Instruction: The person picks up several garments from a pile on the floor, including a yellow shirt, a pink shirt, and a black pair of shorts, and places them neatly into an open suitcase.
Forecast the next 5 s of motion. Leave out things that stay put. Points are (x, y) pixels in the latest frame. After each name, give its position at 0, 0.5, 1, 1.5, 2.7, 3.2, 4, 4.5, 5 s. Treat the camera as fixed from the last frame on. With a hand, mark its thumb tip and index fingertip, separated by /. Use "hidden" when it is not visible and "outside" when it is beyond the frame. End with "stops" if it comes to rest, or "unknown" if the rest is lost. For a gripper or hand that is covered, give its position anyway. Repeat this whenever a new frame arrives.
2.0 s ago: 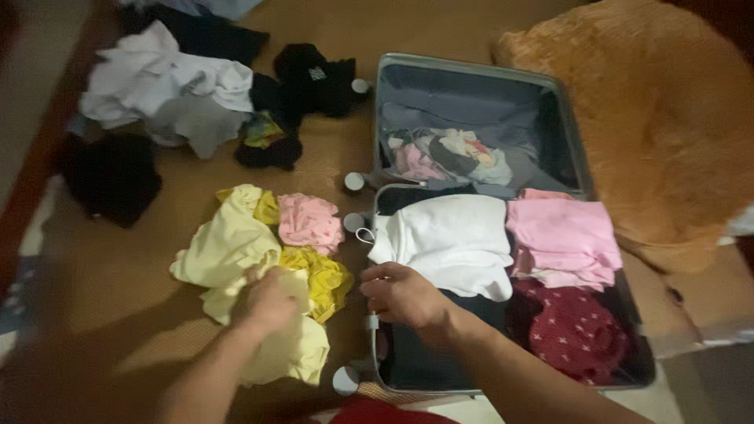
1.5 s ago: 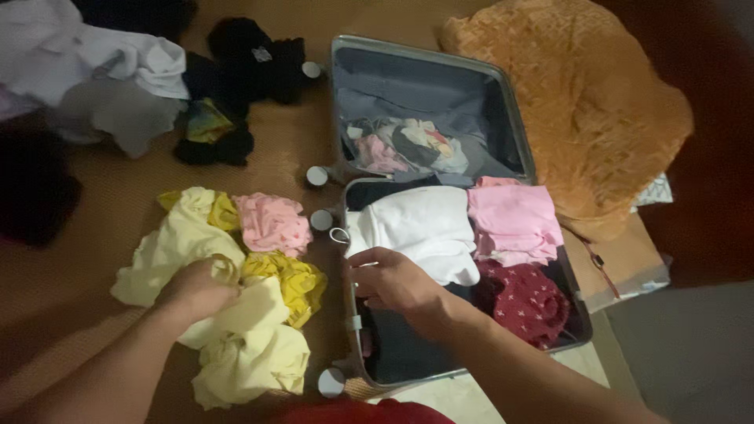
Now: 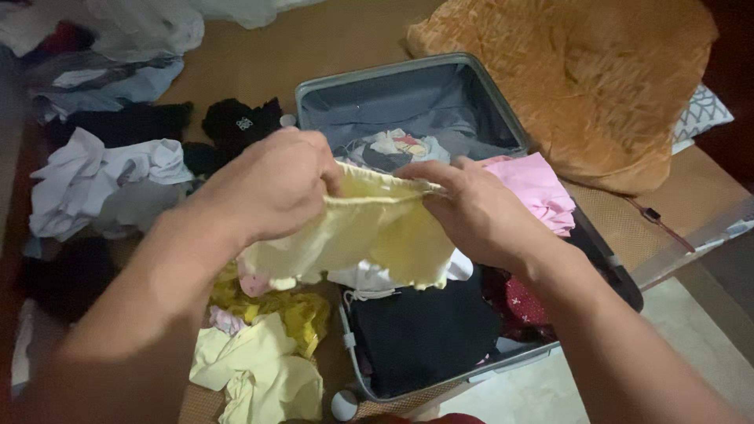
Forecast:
pale yellow ruffled shorts: (353, 233) (379, 218) (366, 180) (516, 289) (516, 231) stops
pale yellow shirt: (262, 371) (262, 371) (262, 371) (262, 371) (262, 371) (283, 343) (309, 144) (381, 195) (402, 225)
left hand: (319, 183)/(339, 186) (325, 199)/(301, 190) (415, 219)/(410, 177) (490, 272)/(492, 254) (405, 300)/(384, 290) (271, 340)/(277, 331) (330, 256)/(344, 225) (367, 198)/(361, 162) (362, 204)/(383, 163)
right hand: (423, 202)/(402, 172) (427, 195)/(431, 189) (409, 176)/(397, 162) (554, 200)/(513, 201) (434, 254)/(420, 251) (346, 271)/(340, 273) (343, 130)/(323, 141) (422, 147)/(392, 144) (407, 188)/(395, 200)

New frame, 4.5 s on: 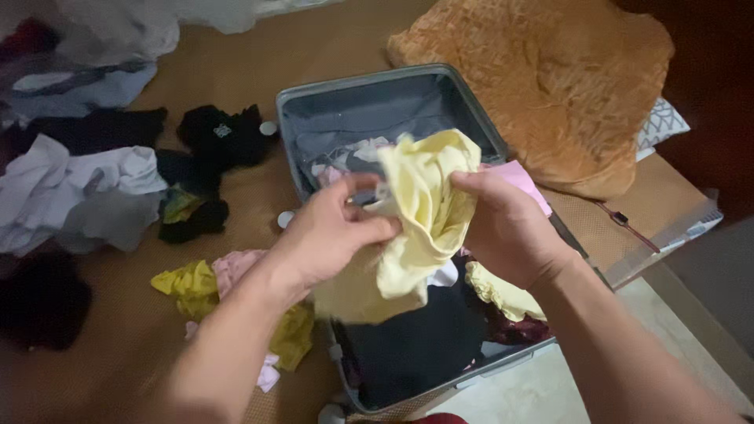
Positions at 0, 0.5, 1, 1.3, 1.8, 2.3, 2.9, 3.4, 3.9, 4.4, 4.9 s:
pale yellow shirt: (406, 224) (469, 272) (402, 250) (364, 235) (348, 222) (431, 274) (447, 251) (438, 246) (479, 266) (531, 324) (435, 322)
left hand: (394, 228)/(382, 186) (388, 234)/(409, 189) (374, 198)/(350, 193) (374, 184)/(374, 191) (238, 202)/(238, 180) (284, 331)/(287, 281) (272, 240)/(266, 191) (307, 213)/(287, 221) (402, 229)/(398, 228) (411, 330)/(411, 223) (421, 306)/(424, 284)
right hand: (460, 176)/(420, 170) (437, 218)/(421, 228) (486, 188)/(475, 192) (383, 270)/(378, 220) (415, 209)/(412, 206) (478, 253)/(476, 243) (479, 243)/(457, 194) (513, 189)/(498, 197) (479, 206)/(424, 207) (493, 265)/(448, 219) (466, 286)/(425, 282)

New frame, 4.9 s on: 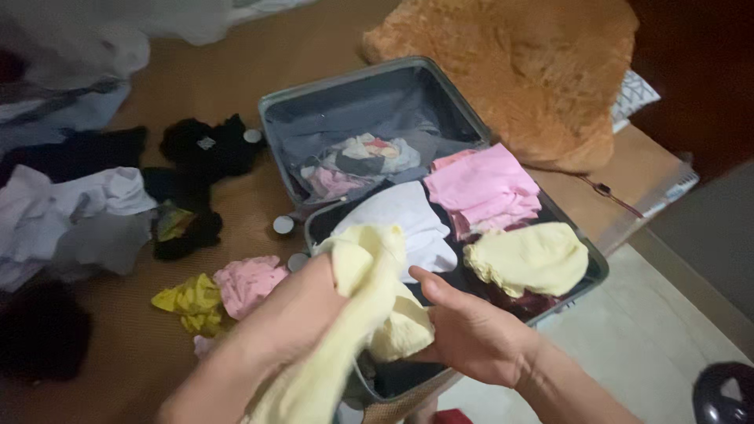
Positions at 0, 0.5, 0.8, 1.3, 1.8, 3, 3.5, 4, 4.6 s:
pale yellow shirt: (359, 312) (379, 310) (400, 329) (585, 228) (572, 224) (514, 225) stops
pink floral shorts: (249, 284) (249, 284) (249, 284) (249, 284) (249, 284) (249, 284) (262, 253) (321, 193) (336, 172)
left hand: (382, 296)/(387, 274) (395, 307)/(395, 305) (437, 266)/(423, 261) (611, 210)/(581, 191) (600, 203)/(566, 190) (279, 270)/(260, 269) (261, 236)/(267, 228) (249, 163)/(241, 111) (276, 146)/(266, 159)
right hand: (427, 272)/(393, 272) (437, 315)/(436, 282) (459, 311)/(494, 272) (614, 226)/(610, 223) (562, 240)/(562, 232) (317, 270)/(317, 262) (318, 237)/(321, 233) (309, 175)/(295, 178) (370, 148)/(363, 134)

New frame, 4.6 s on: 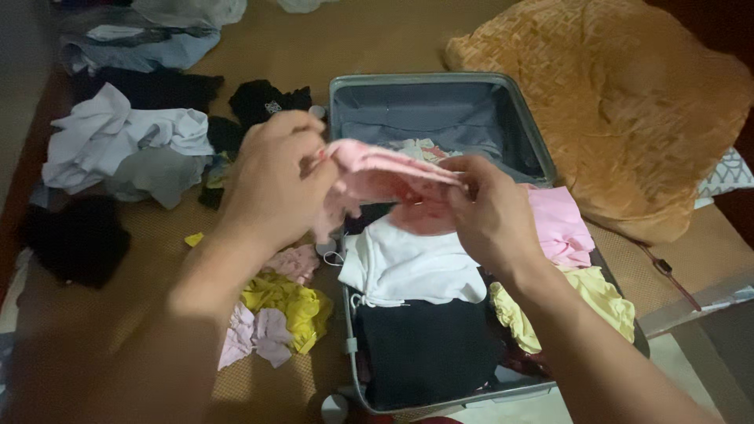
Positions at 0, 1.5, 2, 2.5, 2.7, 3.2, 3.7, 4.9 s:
pink floral shorts: (389, 186) (463, 254) (579, 305) (597, 306) (573, 289) stops
pink floral shirt: (291, 263) (291, 263) (291, 263) (291, 263) (291, 263) (291, 263) (305, 264) (355, 193)
left hand: (337, 159)/(321, 170) (489, 278)/(508, 253) (597, 370)/(568, 341) (575, 313)/(547, 293) (491, 292)/(473, 275) (318, 264)/(301, 245) (293, 277)/(288, 261) (313, 143)/(334, 152)
right hand: (443, 183)/(437, 163) (517, 278)/(468, 315) (618, 314)/(601, 312) (625, 302)/(636, 288) (520, 274)/(519, 262) (330, 264)/(328, 256) (338, 263)/(344, 251) (348, 219)/(363, 209)

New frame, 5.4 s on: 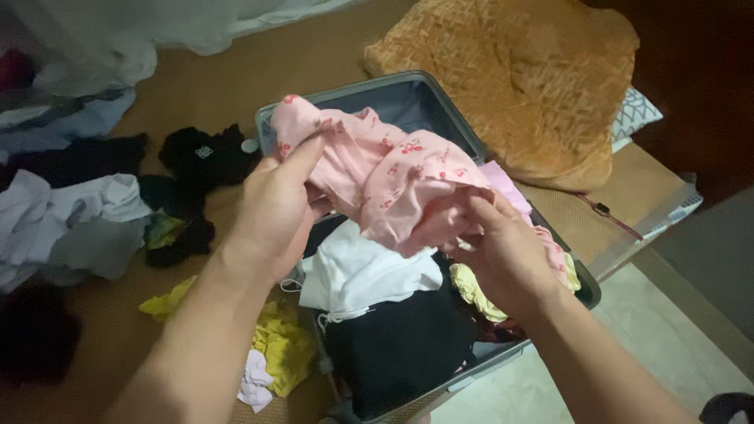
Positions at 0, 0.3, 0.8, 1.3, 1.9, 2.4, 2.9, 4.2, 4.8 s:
pink floral shirt: (383, 177) (356, 216) (406, 229) (435, 203) (421, 211) (352, 209) (356, 223) (375, 211) (341, 232)
left hand: (316, 133)/(343, 126) (349, 165)/(348, 131) (386, 218)/(350, 196) (386, 268)/(372, 254) (448, 260)/(432, 222) (337, 163)/(369, 144) (277, 210)/(277, 195) (256, 175)/(278, 139) (257, 216)/(269, 188)
right hand: (465, 203)/(450, 200) (453, 201)/(458, 180) (431, 209)/(435, 202) (493, 171)/(485, 162) (499, 154)/(444, 157) (418, 283)/(405, 254) (443, 223)/(455, 224) (518, 144)/(473, 157) (446, 231)/(433, 205)

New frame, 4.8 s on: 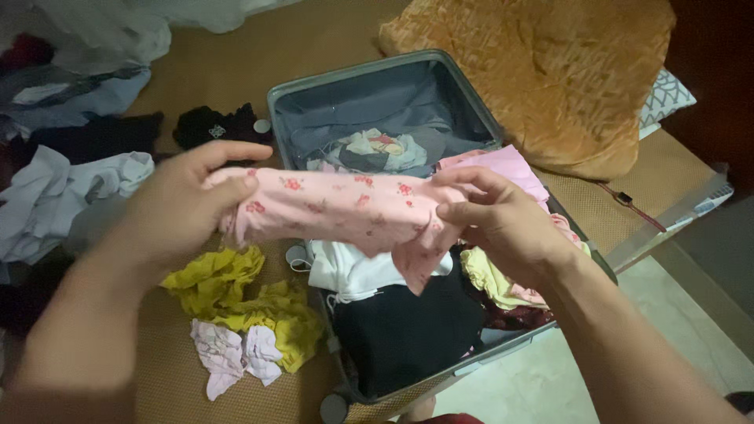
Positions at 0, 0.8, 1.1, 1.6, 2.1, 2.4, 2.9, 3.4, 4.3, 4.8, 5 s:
pink floral shirt: (342, 212) (399, 285) (484, 272) (558, 259) (564, 269) (539, 238) stops
mustard yellow dotted shorts: (289, 320) (289, 320) (289, 320) (289, 320) (289, 320) (289, 320) (289, 320) (289, 320) (315, 254) (286, 166) (284, 169)
left hand: (254, 190)/(267, 164) (361, 237)/(336, 234) (487, 269)/(484, 261) (590, 319)/(581, 295) (566, 281)/(549, 258) (463, 294)/(441, 270) (294, 343)/(284, 326) (282, 332)/(274, 317) (300, 280)/(317, 260) (160, 201)/(188, 187) (202, 186)/(210, 174)
right hand: (445, 207)/(434, 183) (486, 274)/(478, 293) (519, 273)/(485, 288) (609, 254)/(609, 246) (550, 275)/(552, 276) (459, 236)/(450, 219) (336, 279)/(330, 269) (302, 296)/(295, 289) (323, 248)/(301, 259) (262, 105)/(236, 100) (264, 96)/(231, 89)

